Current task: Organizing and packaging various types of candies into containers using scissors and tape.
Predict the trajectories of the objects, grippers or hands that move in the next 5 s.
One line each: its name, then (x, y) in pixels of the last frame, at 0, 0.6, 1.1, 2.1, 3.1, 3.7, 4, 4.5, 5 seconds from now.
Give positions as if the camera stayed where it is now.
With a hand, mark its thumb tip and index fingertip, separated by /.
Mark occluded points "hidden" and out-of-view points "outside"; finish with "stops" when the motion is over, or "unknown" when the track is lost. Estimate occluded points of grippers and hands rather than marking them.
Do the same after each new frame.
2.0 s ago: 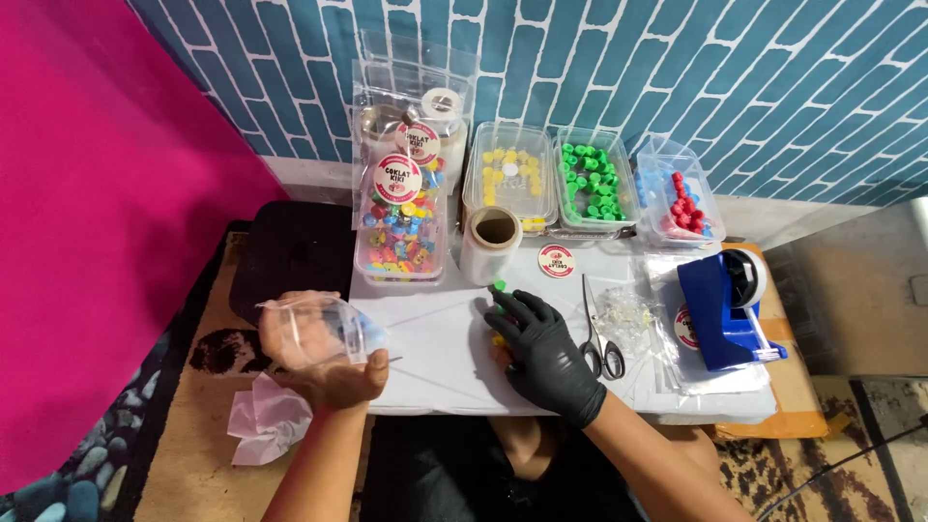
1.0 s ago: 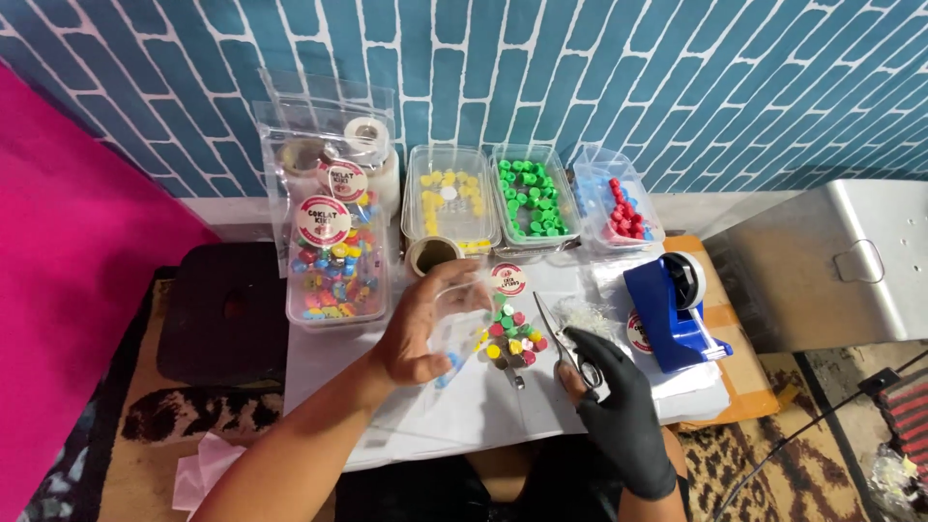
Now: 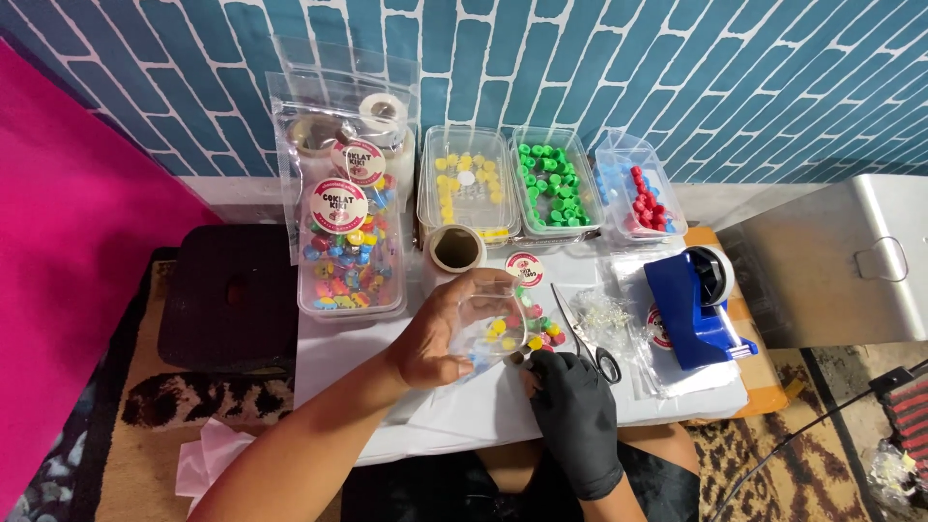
clear zip pouch with label: (486, 329) (484, 341) (477, 346) (472, 311) (478, 322) (497, 333) (486, 352) (484, 335) (483, 341)
yellow-topped candy: hidden hidden hidden (536, 345) (516, 367) (549, 326) (499, 328) hidden hidden
left hand: (464, 361)/(509, 287) (472, 381)/(521, 291) (468, 371)/(532, 297) (466, 356)/(506, 287) (470, 360)/(508, 288) (499, 396)/(518, 289) (505, 396)/(521, 297) (486, 386)/(503, 287) (471, 389)/(550, 307)
right hand: (531, 377)/(534, 356) (500, 333)/(501, 313) (515, 351)/(519, 337) (553, 366)/(537, 331) (522, 386)/(513, 351) (544, 341)/(543, 309) (506, 337)/(494, 324) (511, 364)/(494, 316) (538, 297)/(552, 271)

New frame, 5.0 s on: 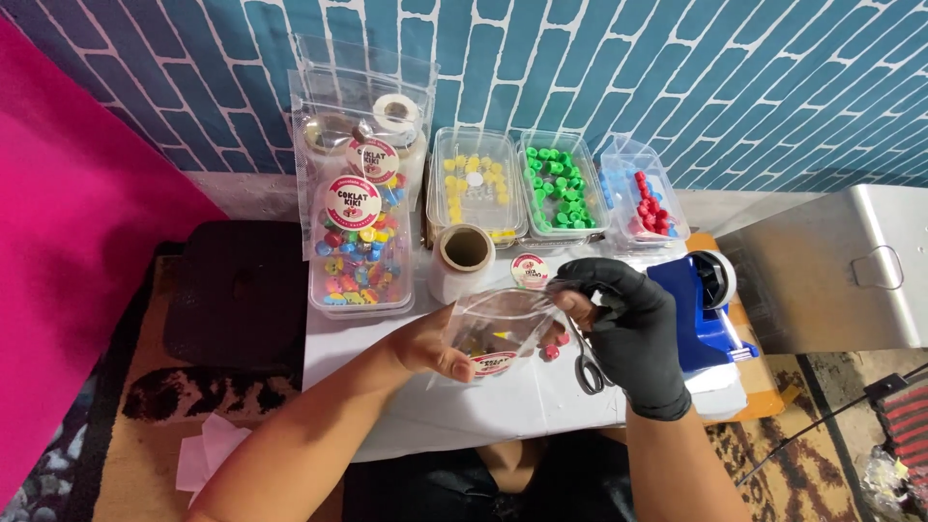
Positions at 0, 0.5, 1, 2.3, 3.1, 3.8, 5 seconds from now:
clear zip pouch with label: (496, 334) (457, 302) (467, 302) (468, 302) (468, 302) (468, 304) (508, 330)
left hand: (488, 376)/(562, 300) (460, 344)/(489, 257) (457, 352)/(492, 270) (465, 354)/(487, 262) (457, 347)/(484, 267) (471, 352)/(505, 270) (489, 373)/(534, 314)
right hand: (549, 292)/(562, 267) (543, 352)/(557, 285) (486, 352)/(492, 294) (509, 356)/(509, 334) (506, 360)/(513, 342) (508, 320)/(513, 330) (538, 264)/(544, 284)

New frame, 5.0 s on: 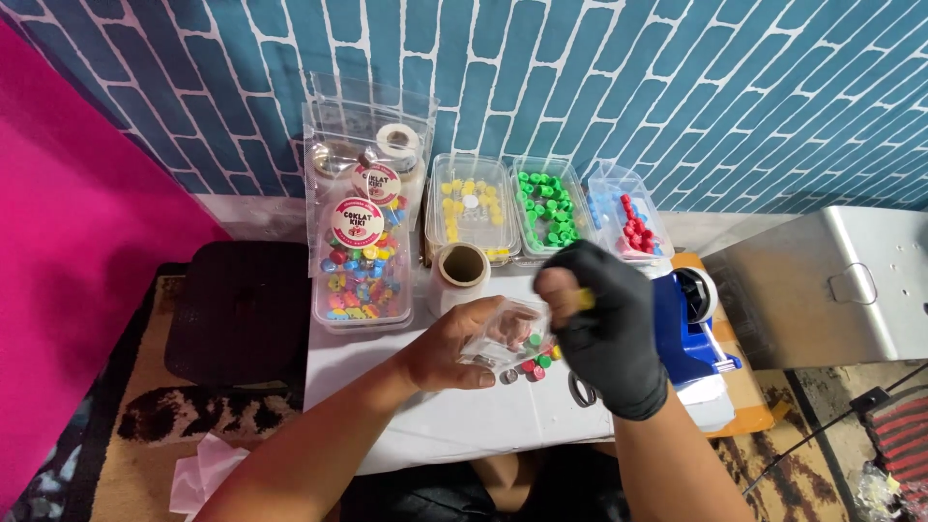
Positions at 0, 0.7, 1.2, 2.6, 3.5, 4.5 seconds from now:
handful of colorful candies: (536, 361) (536, 361) (536, 361) (536, 361) (532, 362) (591, 318)
right hand: (531, 272)/(537, 290) (506, 280)/(501, 284) (530, 276)/(507, 281) (576, 362)/(558, 308) (523, 374)/(528, 364) (599, 302)/(592, 287)

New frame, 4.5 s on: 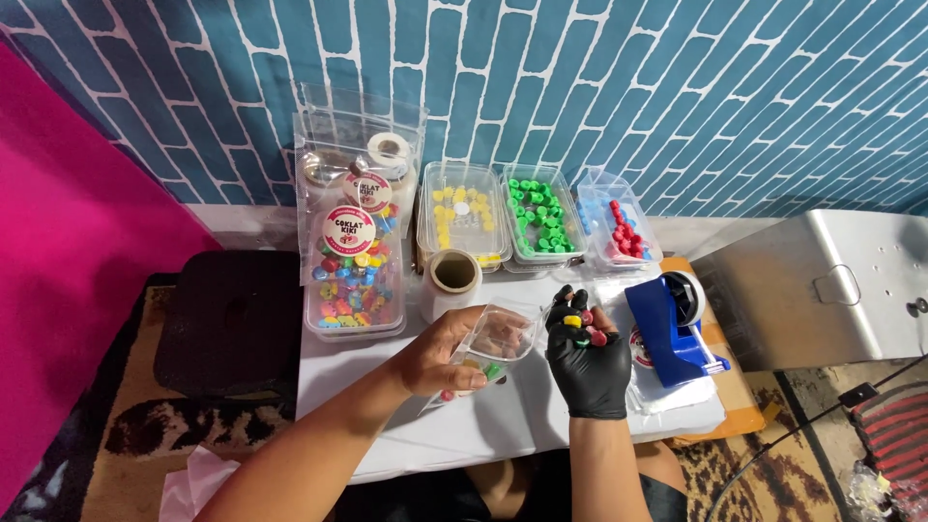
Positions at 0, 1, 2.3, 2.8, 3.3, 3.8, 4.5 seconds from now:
handful of colorful candies: (583, 328) (575, 325) (560, 338) hidden hidden hidden (548, 311)
right hand: (592, 309)/(585, 294) (601, 306)/(581, 296) (554, 340)/(545, 332) (569, 293)/(546, 294) (519, 303)/(502, 298) (504, 292)/(473, 292) (532, 295)/(488, 300)

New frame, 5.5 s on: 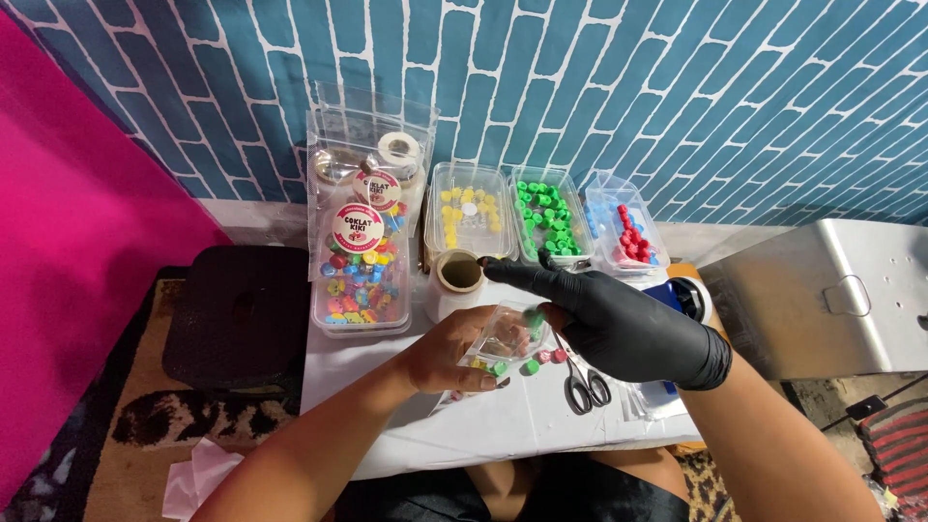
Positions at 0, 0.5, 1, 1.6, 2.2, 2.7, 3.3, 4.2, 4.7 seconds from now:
clear zip pouch with label: (502, 342) (497, 343) (523, 313) (498, 299) (496, 296) (497, 297) (497, 300) (523, 303) (518, 305)
red-topped candy: (558, 355) (558, 355) (558, 355) (555, 360) (553, 364) (557, 359) (563, 353) (613, 245) hidden
left hand: (488, 383)/(524, 330) (486, 378)/(527, 326) (488, 311)/(517, 302) (466, 297)/(495, 286) (465, 295)/(494, 288) (469, 297)/(495, 290) (467, 300)/(496, 290) (481, 304)/(506, 307) (473, 310)/(491, 323)
right hand: (543, 300)/(485, 265) (542, 327)/(536, 283) (574, 288)/(578, 282) (540, 367)/(529, 338) (565, 373)/(553, 343) (537, 367)/(530, 342) (560, 363)/(552, 332) (603, 255)/(619, 221) (562, 264)/(544, 242)

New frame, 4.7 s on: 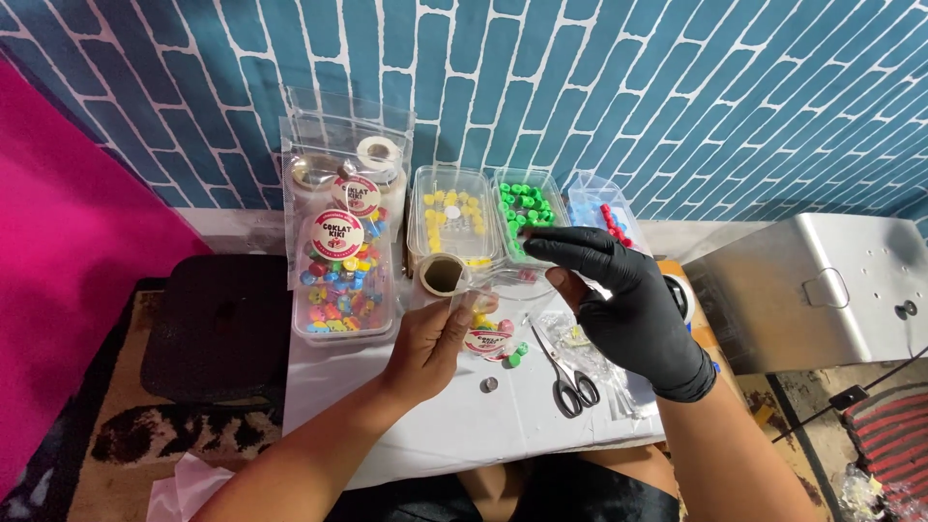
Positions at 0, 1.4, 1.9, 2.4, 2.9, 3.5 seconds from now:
green-topped candy: (513, 360) (560, 288) (466, 403) (509, 494) hidden hidden
silver-topped chocolate candy: (489, 384) (489, 384) (489, 384) (489, 384) (490, 380) (609, 303)
left hand: (456, 314)/(475, 326) (458, 318)/(482, 318) (464, 317)/(463, 332) (457, 314)/(478, 300) (457, 313)/(477, 299) (466, 321)/(482, 309)
right hand: (540, 266)/(521, 245) (551, 294)/(544, 262) (562, 268)/(530, 246) (498, 459)/(508, 423) (494, 382)/(482, 367) (606, 307)/(614, 289)

